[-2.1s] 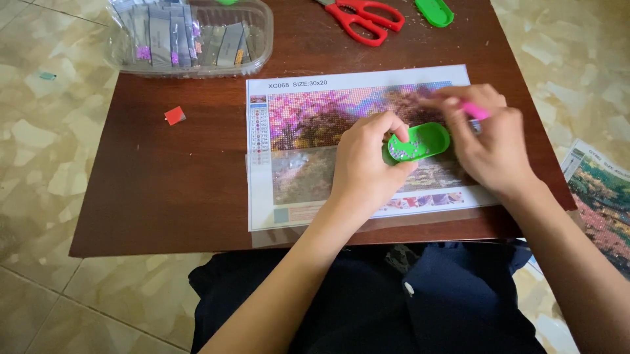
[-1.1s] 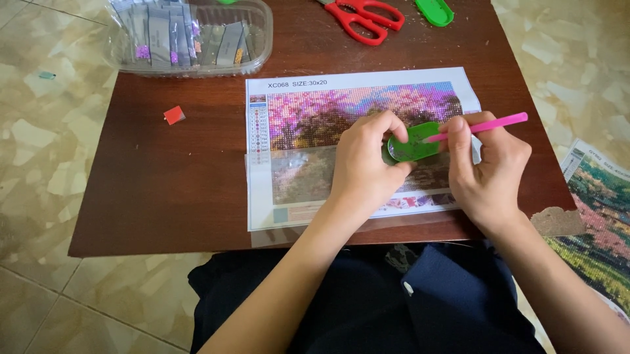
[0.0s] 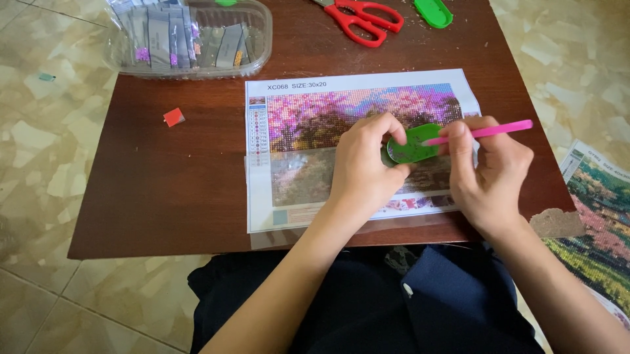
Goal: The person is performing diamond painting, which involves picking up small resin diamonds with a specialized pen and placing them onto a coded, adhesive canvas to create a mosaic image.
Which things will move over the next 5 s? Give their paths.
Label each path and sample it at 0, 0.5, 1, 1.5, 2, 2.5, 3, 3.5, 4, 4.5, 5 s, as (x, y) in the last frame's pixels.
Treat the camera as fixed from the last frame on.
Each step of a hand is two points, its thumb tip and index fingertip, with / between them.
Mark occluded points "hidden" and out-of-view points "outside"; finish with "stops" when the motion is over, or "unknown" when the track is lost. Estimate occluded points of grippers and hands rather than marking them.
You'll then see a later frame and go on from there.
pink applicator pen: (478, 133) (515, 92) (498, 96) (490, 98) (504, 117) (494, 127) (517, 110) (497, 92) (489, 93) (498, 89) (495, 92)
right hand: (459, 124)/(444, 133) (493, 81)/(479, 96) (474, 88)/(469, 104) (466, 91)/(464, 107) (480, 106)/(469, 121) (476, 115)/(471, 135) (498, 96)/(487, 106) (477, 83)/(471, 97) (470, 85)/(467, 99) (477, 80)/(469, 96) (475, 84)/(467, 105)

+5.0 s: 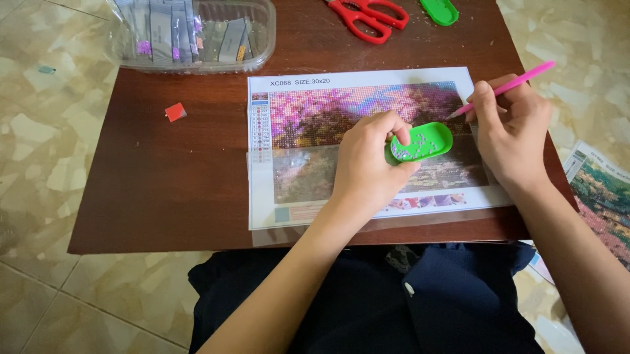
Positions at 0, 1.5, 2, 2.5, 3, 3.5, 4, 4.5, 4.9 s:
green tray with resin diamonds: (421, 142) (422, 142) (423, 142) (424, 143) (429, 152) (426, 152) (426, 154) (426, 155) (401, 151)
pink applicator pen: (501, 90) (499, 93) (504, 93) (526, 97) (484, 86) (460, 93) (445, 97) (456, 125) (492, 101)
left hand: (414, 163)/(402, 146) (414, 162)/(403, 147) (413, 162)/(403, 146) (410, 165)/(403, 149) (418, 177)/(404, 158) (416, 177)/(404, 158) (416, 177)/(405, 159) (420, 179)/(406, 158) (394, 180)/(376, 159)
right hand: (481, 82)/(472, 103) (476, 86)/(474, 101) (484, 83)/(477, 95) (507, 84)/(494, 102) (458, 80)/(452, 94) (434, 89)/(430, 109) (419, 99)/(422, 108) (430, 116)/(417, 117) (472, 91)/(462, 80)

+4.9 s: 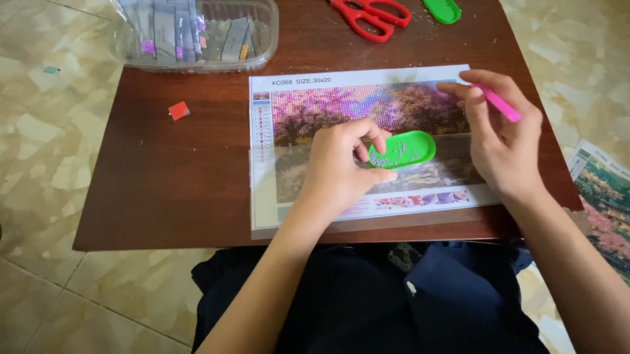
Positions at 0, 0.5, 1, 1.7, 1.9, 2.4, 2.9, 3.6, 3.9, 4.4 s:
pink applicator pen: (493, 99) (466, 132) (463, 133) (480, 120) (476, 95) (459, 94) (475, 115) (458, 127) (480, 107) (465, 98)
right hand: (473, 90)/(463, 79) (442, 126)/(431, 144) (436, 129)/(429, 149) (452, 115)/(442, 129) (455, 86)/(445, 105) (434, 91)/(430, 113) (450, 108)/(441, 129) (433, 124)/(425, 143) (458, 96)/(446, 122) (443, 91)/(437, 114)

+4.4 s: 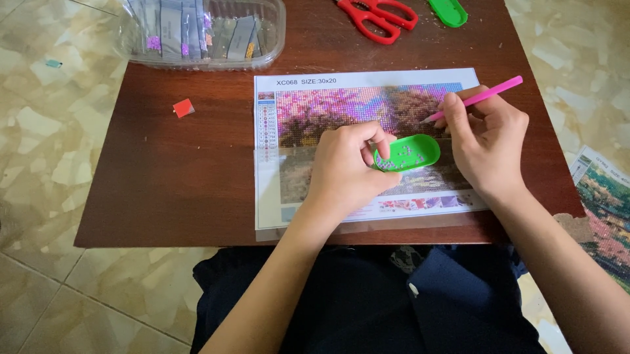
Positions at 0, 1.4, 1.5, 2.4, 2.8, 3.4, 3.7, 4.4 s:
pink applicator pen: (471, 101) (489, 115) (495, 106) (460, 92) (463, 91) (458, 155) (471, 148) (605, 148)
left hand: (391, 177)/(381, 164) (392, 177)/(382, 164) (392, 178)/(382, 164) (392, 179)/(380, 164) (396, 175)/(382, 162) (396, 178)/(384, 165) (400, 178)/(385, 167) (405, 178)/(389, 165)
right hand: (448, 94)/(441, 117) (467, 102)/(457, 100) (471, 88)/(453, 78) (427, 94)/(432, 111) (434, 92)/(431, 110) (436, 134)/(423, 128) (448, 124)/(432, 117) (574, 120)/(558, 117)

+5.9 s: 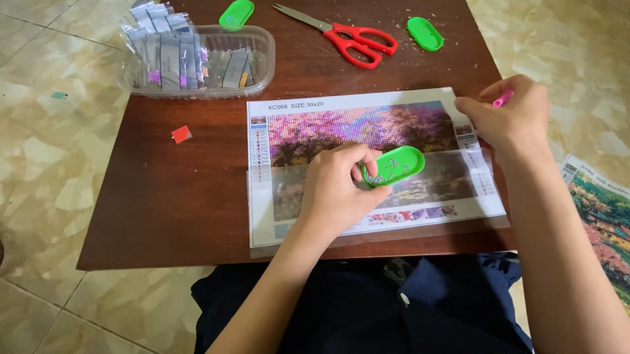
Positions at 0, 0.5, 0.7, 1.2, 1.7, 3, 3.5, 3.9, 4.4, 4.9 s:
green tray with resin diamonds: (393, 165) (374, 152) (348, 141) (348, 142) (345, 144) (342, 145) (342, 146) (341, 146) (344, 146) (349, 144)
pink applicator pen: (503, 99) (511, 95) (497, 98) (451, 108) (390, 114) (365, 76) (351, 77) (364, 119) (369, 130) (504, 102)
pink blossom diamond painting canvas: (367, 160) (380, 148) stops
left hand: (384, 189)/(369, 179) (369, 175)/(359, 167) (346, 166)/(330, 159) (345, 165)/(329, 158) (343, 165)/(327, 158) (341, 167)/(325, 161) (340, 167)/(325, 163) (342, 166)/(326, 162) (345, 162)/(327, 162) (346, 167)/(329, 163)
right hand: (458, 101)/(482, 102) (466, 103)/(486, 91) (462, 104)/(480, 92) (425, 89)/(402, 95) (365, 112)/(366, 125) (340, 79)/(349, 92) (330, 88)/(342, 98) (346, 105)/(336, 108) (355, 115)/(345, 111) (476, 105)/(490, 103)

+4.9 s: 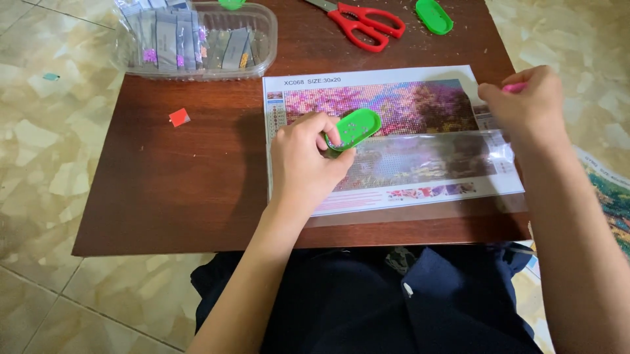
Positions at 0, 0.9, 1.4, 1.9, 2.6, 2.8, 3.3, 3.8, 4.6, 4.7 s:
green tray with resin diamonds: (353, 129) (355, 128) (358, 130) (352, 129) (367, 133) (367, 133) (367, 134) (367, 135) (372, 127) (373, 129)
pink applicator pen: (514, 88) (524, 52) (497, 68) (422, 158) stops
pink blossom diamond painting canvas: (386, 137) (391, 92) (396, 96) stops
left hand: (350, 153)/(333, 149) (349, 153)/(336, 142) (354, 155)/(339, 145) (345, 152)/(335, 139) (377, 146)/(364, 126) (384, 148)/(363, 120) (375, 152)/(360, 124) (370, 158)/(362, 123) (378, 143)/(370, 113) (379, 146)/(370, 115)
right hand: (484, 91)/(499, 90) (487, 61)/(504, 47) (475, 69)/(486, 61) (401, 153)/(397, 127) (403, 154)/(398, 127) (401, 153)/(397, 127) (404, 153)/(395, 127) (397, 153)/(404, 158) stops

